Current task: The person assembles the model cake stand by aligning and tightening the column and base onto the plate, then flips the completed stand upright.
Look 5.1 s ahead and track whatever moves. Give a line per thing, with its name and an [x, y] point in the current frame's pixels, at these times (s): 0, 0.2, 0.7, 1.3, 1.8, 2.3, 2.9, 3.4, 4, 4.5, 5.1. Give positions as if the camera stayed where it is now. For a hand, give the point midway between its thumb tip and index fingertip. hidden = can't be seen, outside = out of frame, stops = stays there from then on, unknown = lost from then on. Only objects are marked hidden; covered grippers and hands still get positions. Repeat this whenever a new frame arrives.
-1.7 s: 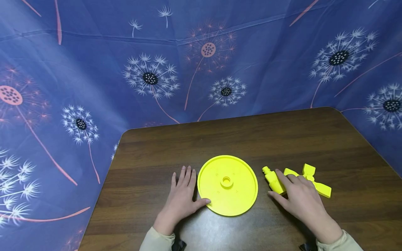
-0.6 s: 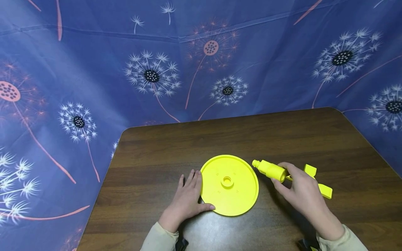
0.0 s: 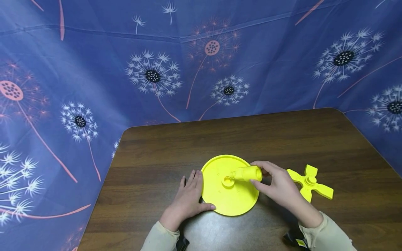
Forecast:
yellow threaded column: [246, 174] [241, 176] [234, 176] [229, 177] stops
right hand: [257, 176] [250, 176] [240, 175] [231, 175] [231, 176] [230, 173] [232, 174] [232, 178] [231, 172] [231, 174] [232, 177]

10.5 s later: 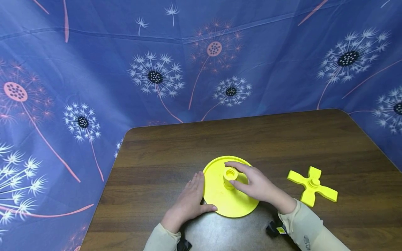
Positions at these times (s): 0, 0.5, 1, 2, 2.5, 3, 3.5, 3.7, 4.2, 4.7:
right hand: [232, 175] [232, 176] [233, 178] [231, 176] [232, 176] [232, 176] [232, 177] [236, 176] [311, 173] [336, 195]

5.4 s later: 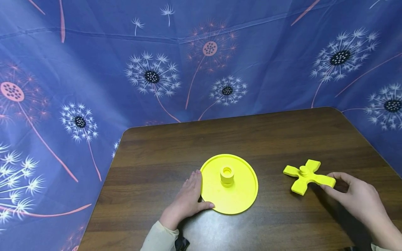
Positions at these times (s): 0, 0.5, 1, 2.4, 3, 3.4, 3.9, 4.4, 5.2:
yellow cross-shaped base: [307, 176] [298, 170] [265, 168] [228, 162] [226, 166] stops
right hand: [332, 184] [317, 170] [280, 164] [224, 171] [220, 181] [219, 176] [247, 155] [251, 167] [239, 189]

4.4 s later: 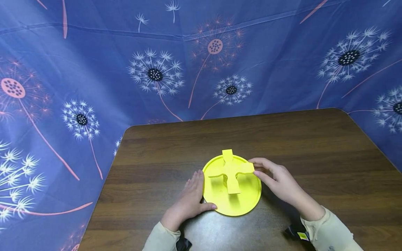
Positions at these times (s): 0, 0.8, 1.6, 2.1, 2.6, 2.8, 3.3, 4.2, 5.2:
right hand: [256, 168] [243, 191] [255, 163] [256, 176] [245, 190] [244, 190] [256, 163] [254, 185] [257, 169]

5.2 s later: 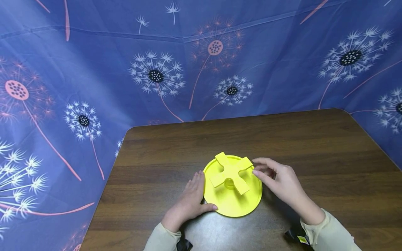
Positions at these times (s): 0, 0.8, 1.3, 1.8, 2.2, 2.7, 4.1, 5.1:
right hand: [258, 170] [258, 176] [250, 190] [252, 183] [256, 163] [256, 169] [254, 176] [264, 185]

